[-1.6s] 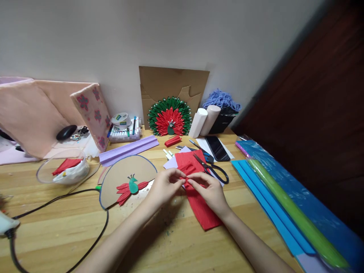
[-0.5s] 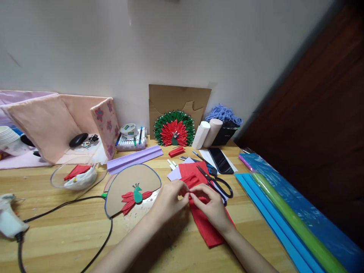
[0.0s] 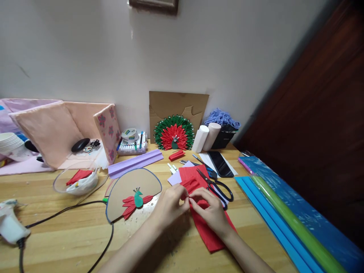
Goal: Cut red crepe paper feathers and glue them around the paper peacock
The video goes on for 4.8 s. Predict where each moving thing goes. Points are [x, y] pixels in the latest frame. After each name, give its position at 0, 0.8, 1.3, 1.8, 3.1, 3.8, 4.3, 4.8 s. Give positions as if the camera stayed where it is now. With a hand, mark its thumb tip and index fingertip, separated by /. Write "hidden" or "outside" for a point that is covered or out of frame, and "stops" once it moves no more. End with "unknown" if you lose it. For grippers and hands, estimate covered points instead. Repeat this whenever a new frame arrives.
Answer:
left hand: [185, 199]/[187, 201] [187, 200]/[189, 201] [187, 198]/[189, 199] [182, 193]/[183, 194] [192, 197]/[193, 201] [188, 201]/[191, 204] [188, 200]/[191, 203] [187, 194]/[190, 188]
right hand: [192, 199]/[190, 199] [195, 200]/[194, 202] [195, 197]/[194, 197] [197, 196]/[197, 198] [194, 198]/[195, 197] [199, 201]/[198, 202] [194, 200]/[195, 200] [196, 194]/[198, 194]

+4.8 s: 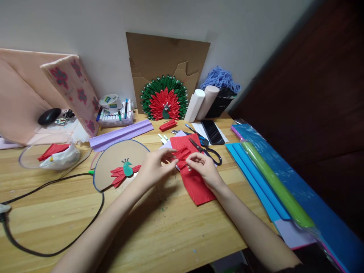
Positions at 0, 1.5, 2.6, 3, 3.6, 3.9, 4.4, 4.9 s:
left hand: [176, 162]/[179, 156] [179, 168]/[181, 169] [184, 167]/[184, 169] [182, 170]/[183, 172] [180, 168]/[183, 169] [177, 167]/[178, 168] [186, 164]/[183, 165] [182, 168]/[180, 167]
right hand: [186, 161]/[188, 160] [188, 165]/[187, 166] [188, 166]/[187, 167] [186, 170]/[188, 170] [188, 166]/[188, 163] [190, 165]/[190, 167] [189, 166]/[188, 163] [186, 167]/[185, 165]

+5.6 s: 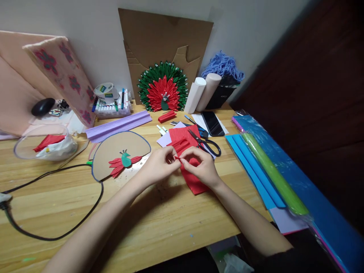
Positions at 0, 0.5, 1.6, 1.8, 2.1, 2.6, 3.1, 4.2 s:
small red crepe paper feather: [179, 159] [178, 159] [181, 153] stops
left hand: [179, 161]/[178, 162] [179, 162]/[178, 163] [184, 160]/[178, 151] [183, 160]/[178, 151] [183, 161]/[179, 152] [183, 159]/[182, 159] stops
right hand: [182, 160]/[181, 159] [181, 161]/[181, 158] [182, 154]/[184, 150] [183, 154]/[183, 150] [182, 155]/[183, 150] [185, 152]/[186, 147] [184, 152]/[184, 146] [182, 160]/[185, 151]

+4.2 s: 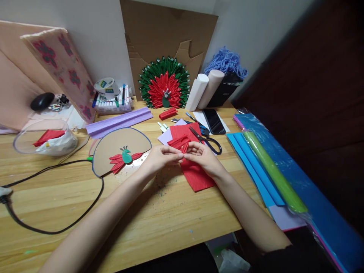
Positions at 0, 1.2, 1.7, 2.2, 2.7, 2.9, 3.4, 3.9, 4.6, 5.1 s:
small red crepe paper feather: [184, 149] [184, 154] [183, 155] [182, 158] [180, 157] [174, 156] [132, 153] [133, 155] [135, 154] [136, 152]
left hand: [185, 155]/[182, 155] [185, 157]/[184, 158] [184, 157]/[181, 163] [182, 158]/[180, 164] [179, 158]/[177, 162] [155, 151]/[156, 152] [91, 158]/[94, 155] [100, 163]/[96, 156] stops
right hand: [183, 157]/[186, 148] [185, 152]/[184, 149] [183, 153]/[183, 150] [182, 155]/[184, 156] [180, 156]/[182, 156] [174, 154]/[177, 155] [130, 150]/[133, 150] [132, 153]/[134, 153] [134, 152]/[136, 154] [135, 149]/[136, 150]

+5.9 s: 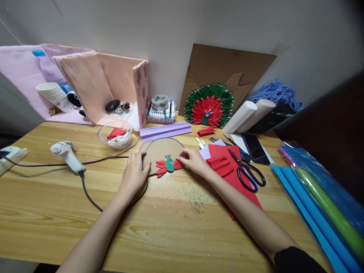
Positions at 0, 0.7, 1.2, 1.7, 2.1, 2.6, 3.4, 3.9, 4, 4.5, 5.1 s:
right hand: [177, 158]/[178, 159] [178, 158]/[178, 160] [176, 161]/[178, 161] [175, 162]/[176, 160] [175, 164]/[175, 162] [174, 165]/[175, 163] [175, 166]/[174, 164] [177, 166]/[178, 162] [177, 166]/[178, 162] [176, 166]/[177, 163] [180, 164]/[182, 162]

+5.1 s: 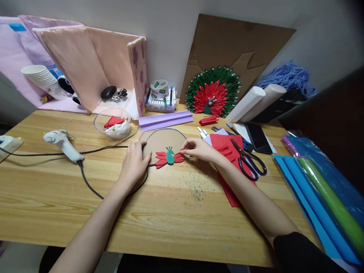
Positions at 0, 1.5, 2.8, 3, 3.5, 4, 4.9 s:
left hand: [150, 152]/[147, 144] [176, 167]/[181, 156] [175, 167]/[181, 157] [167, 160]/[173, 151] [151, 148]/[155, 151] [152, 150]/[157, 152] [152, 149]/[154, 145]
right hand: [181, 153]/[182, 152] [188, 151]/[184, 151] [191, 154]/[186, 152] [191, 155]/[186, 152] [187, 160]/[179, 155] [185, 163]/[174, 156] [185, 163]/[176, 157]

